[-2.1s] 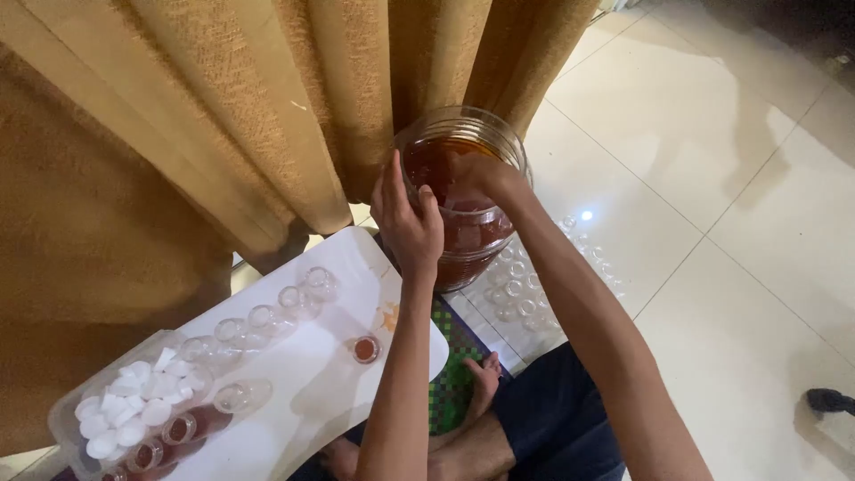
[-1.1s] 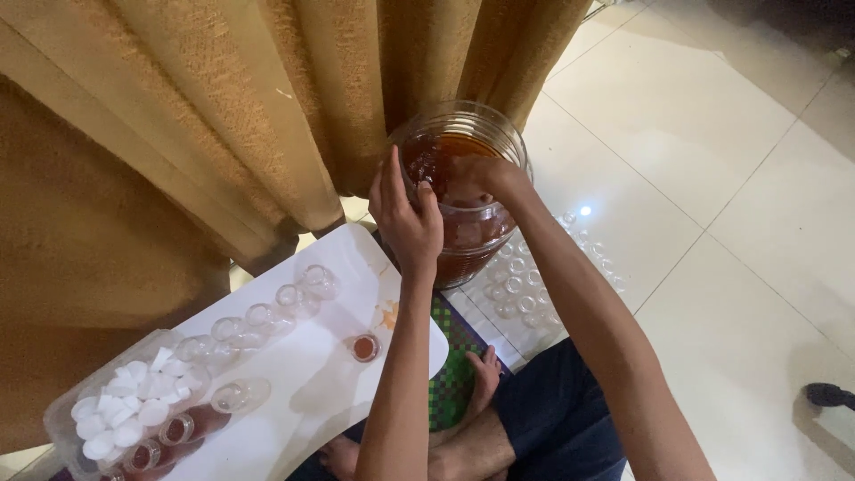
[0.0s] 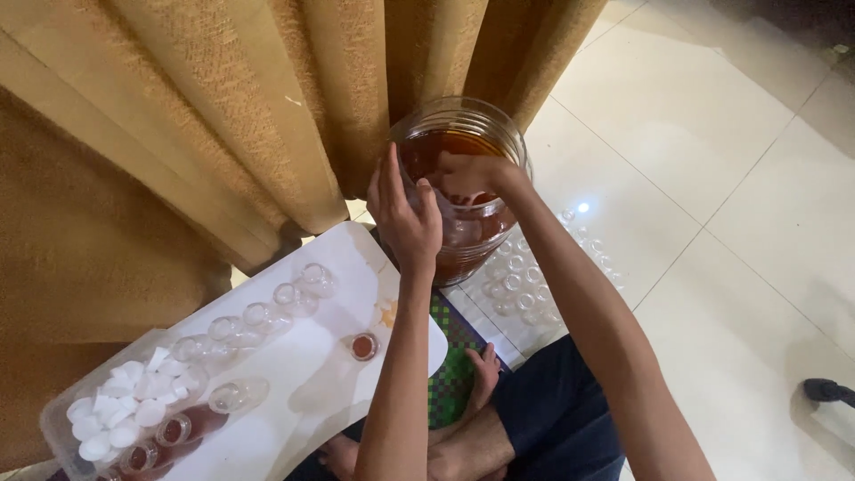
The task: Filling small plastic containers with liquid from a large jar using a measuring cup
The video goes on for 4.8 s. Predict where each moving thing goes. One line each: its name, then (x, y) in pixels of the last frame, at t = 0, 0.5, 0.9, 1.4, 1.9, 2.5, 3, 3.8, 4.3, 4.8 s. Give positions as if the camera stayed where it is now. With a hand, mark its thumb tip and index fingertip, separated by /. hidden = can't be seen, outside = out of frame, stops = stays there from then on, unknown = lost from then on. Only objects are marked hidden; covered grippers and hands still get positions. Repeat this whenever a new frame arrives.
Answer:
clear plastic measuring cup: (457, 211) (450, 181) (463, 209) (455, 145) (448, 151) stops
left hand: (422, 182)/(394, 145) (419, 183)/(391, 146) (421, 182)/(393, 145) (418, 181)/(393, 147) (400, 190)/(392, 151) stops
right hand: (445, 180)/(440, 184) (446, 178)/(454, 133) (432, 195)/(443, 184) (436, 172)/(426, 134) (451, 156)/(463, 137) (455, 162)/(461, 138) stops

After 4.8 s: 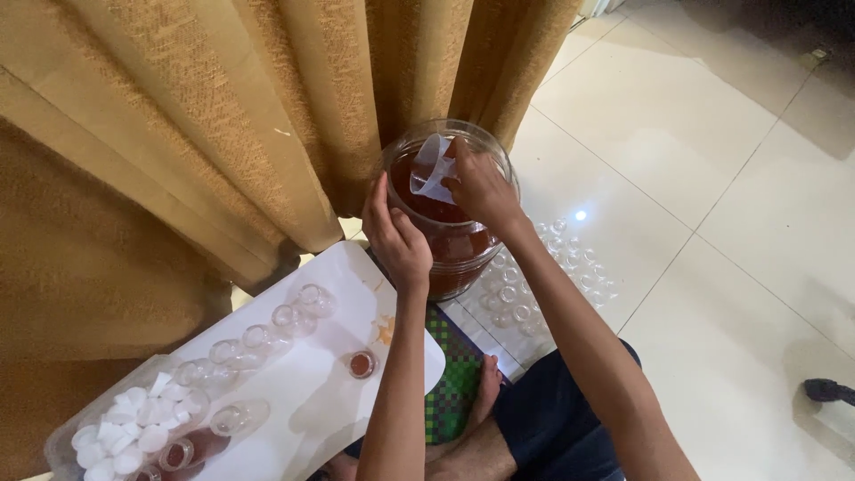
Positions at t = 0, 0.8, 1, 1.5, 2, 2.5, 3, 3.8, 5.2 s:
clear plastic measuring cup: (436, 170) (435, 170) (436, 170) (436, 171) (432, 173) (443, 172) (450, 164) (391, 348) (372, 366)
left hand: (392, 212)/(383, 175) (392, 212)/(383, 174) (392, 212)/(383, 174) (394, 211)/(383, 174) (393, 211)/(383, 173) (391, 210)/(385, 173) (368, 224)/(357, 180) (377, 385)/(356, 352) (379, 384)/(357, 355)
right hand: (444, 184)/(448, 160) (447, 184)/(449, 160) (446, 184)/(451, 159) (445, 181)/(447, 158) (447, 162)/(452, 142) (471, 179)/(480, 151) (502, 171)/(510, 148) (393, 294)/(412, 314) (348, 328)/(368, 329)

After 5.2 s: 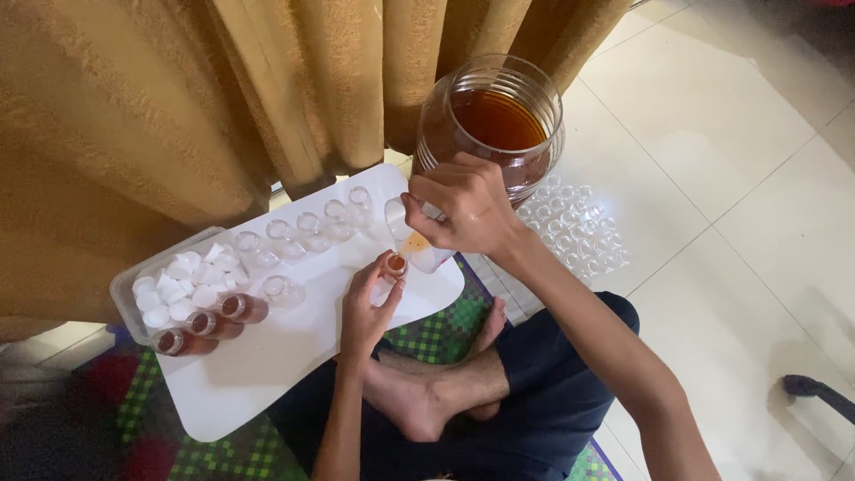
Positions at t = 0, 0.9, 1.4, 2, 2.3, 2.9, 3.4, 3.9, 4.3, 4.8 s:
clear plastic measuring cup: (418, 237) (419, 234) (416, 238) (416, 238) (414, 238) (408, 245) (407, 240) (511, 91) (497, 111) (492, 137)
left hand: (404, 283)/(388, 253) (403, 282)/(387, 253) (404, 284)/(388, 254) (403, 284)/(388, 254) (404, 284)/(387, 254) (405, 283)/(387, 255) (406, 283)/(387, 252) (377, 277)/(348, 242) (444, 134)/(432, 103) (456, 114)/(445, 63)
right hand: (405, 197)/(419, 207) (404, 194)/(419, 201) (395, 206)/(409, 211) (392, 208)/(410, 215) (391, 207)/(413, 215) (378, 224)/(408, 232) (385, 218)/(414, 226) (582, 38)/(565, 66) (505, 91)/(510, 77) (486, 129)/(498, 122)

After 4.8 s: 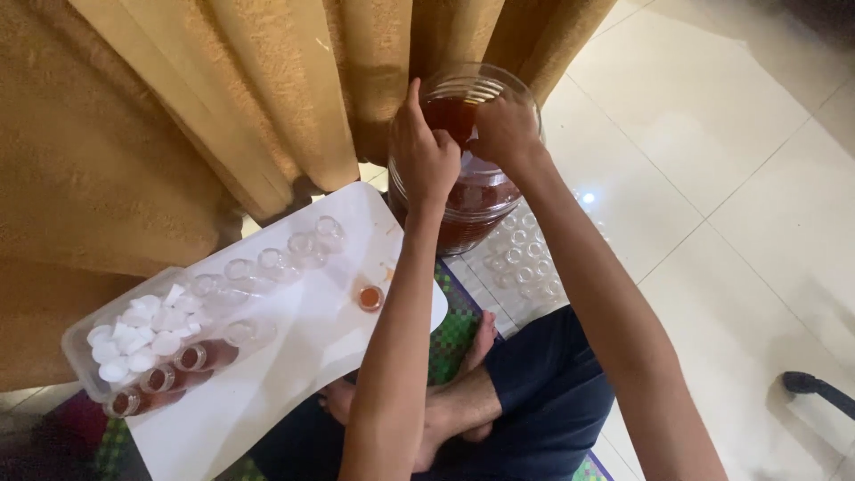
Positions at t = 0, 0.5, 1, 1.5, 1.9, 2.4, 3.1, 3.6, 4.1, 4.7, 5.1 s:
clear plastic measuring cup: (474, 151) (468, 156) (467, 140) (473, 161) (445, 134) (470, 133) (472, 165) (453, 136) (471, 158) (472, 163) (466, 148)
left hand: (432, 135)/(415, 81) (431, 130)/(417, 82) (432, 127)/(418, 84) (433, 124)/(420, 83) (435, 124)/(421, 85) (434, 126)/(421, 88) (438, 124)/(423, 88) (436, 126)/(423, 88) (435, 128)/(423, 88) (437, 123)/(428, 89) (436, 124)/(430, 92)
right hand: (468, 142)/(480, 134) (454, 144)/(461, 147) (485, 131)/(491, 122) (456, 151)/(472, 143) (459, 128)/(469, 123) (476, 133)/(489, 124) (458, 149)/(468, 161) (456, 126)/(461, 129) (458, 141)/(464, 139) (457, 154)/(460, 144) (449, 132)/(455, 122)

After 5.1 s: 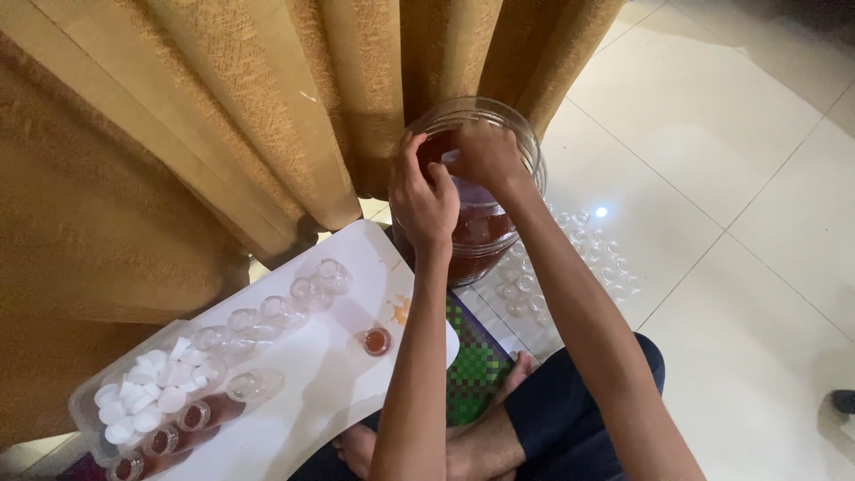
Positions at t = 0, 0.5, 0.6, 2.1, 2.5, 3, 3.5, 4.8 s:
clear plastic measuring cup: (465, 180) (462, 167) (462, 170) (469, 209) (461, 166) (472, 192) (463, 170) (467, 178)
left hand: (430, 163)/(422, 132) (430, 163)/(424, 132) (431, 163)/(424, 131) (432, 162)/(426, 133) (430, 163)/(427, 133) (432, 164)/(429, 133) (432, 164)/(432, 137) (431, 166)/(437, 142)
right hand: (447, 166)/(452, 156) (447, 167)/(468, 165) (457, 182)/(470, 175) (440, 173)/(447, 180) (460, 162)/(463, 145) (479, 178)/(480, 182) (465, 168)/(469, 148) (461, 170)/(464, 162)

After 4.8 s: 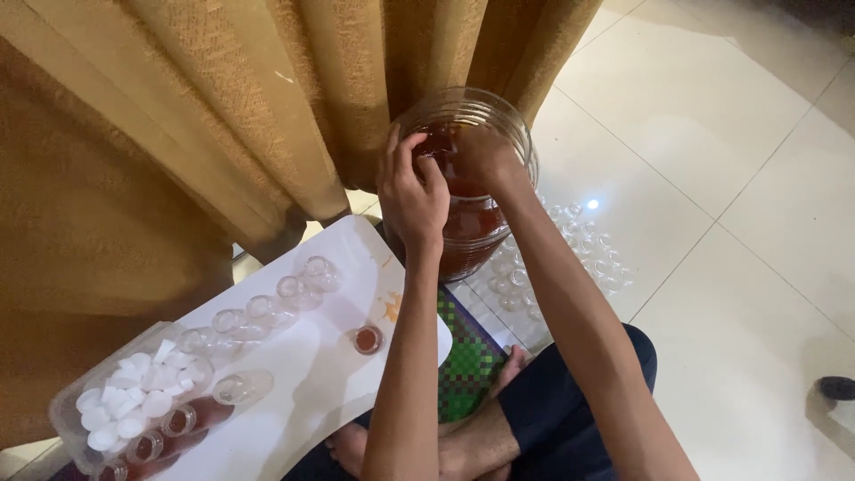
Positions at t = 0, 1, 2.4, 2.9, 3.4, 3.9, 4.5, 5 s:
clear plastic measuring cup: (457, 171) (455, 160) (461, 157) (458, 141) (461, 139) (462, 139) (462, 139) (451, 146)
left hand: (420, 159)/(425, 134) (420, 158)/(425, 134) (398, 156)/(390, 122) (379, 164)/(377, 137) (394, 171)/(378, 140) stops
right hand: (451, 164)/(454, 155) (461, 169)/(472, 157) (459, 164)/(460, 148) (474, 142)/(474, 122) (477, 147)/(479, 127) stops

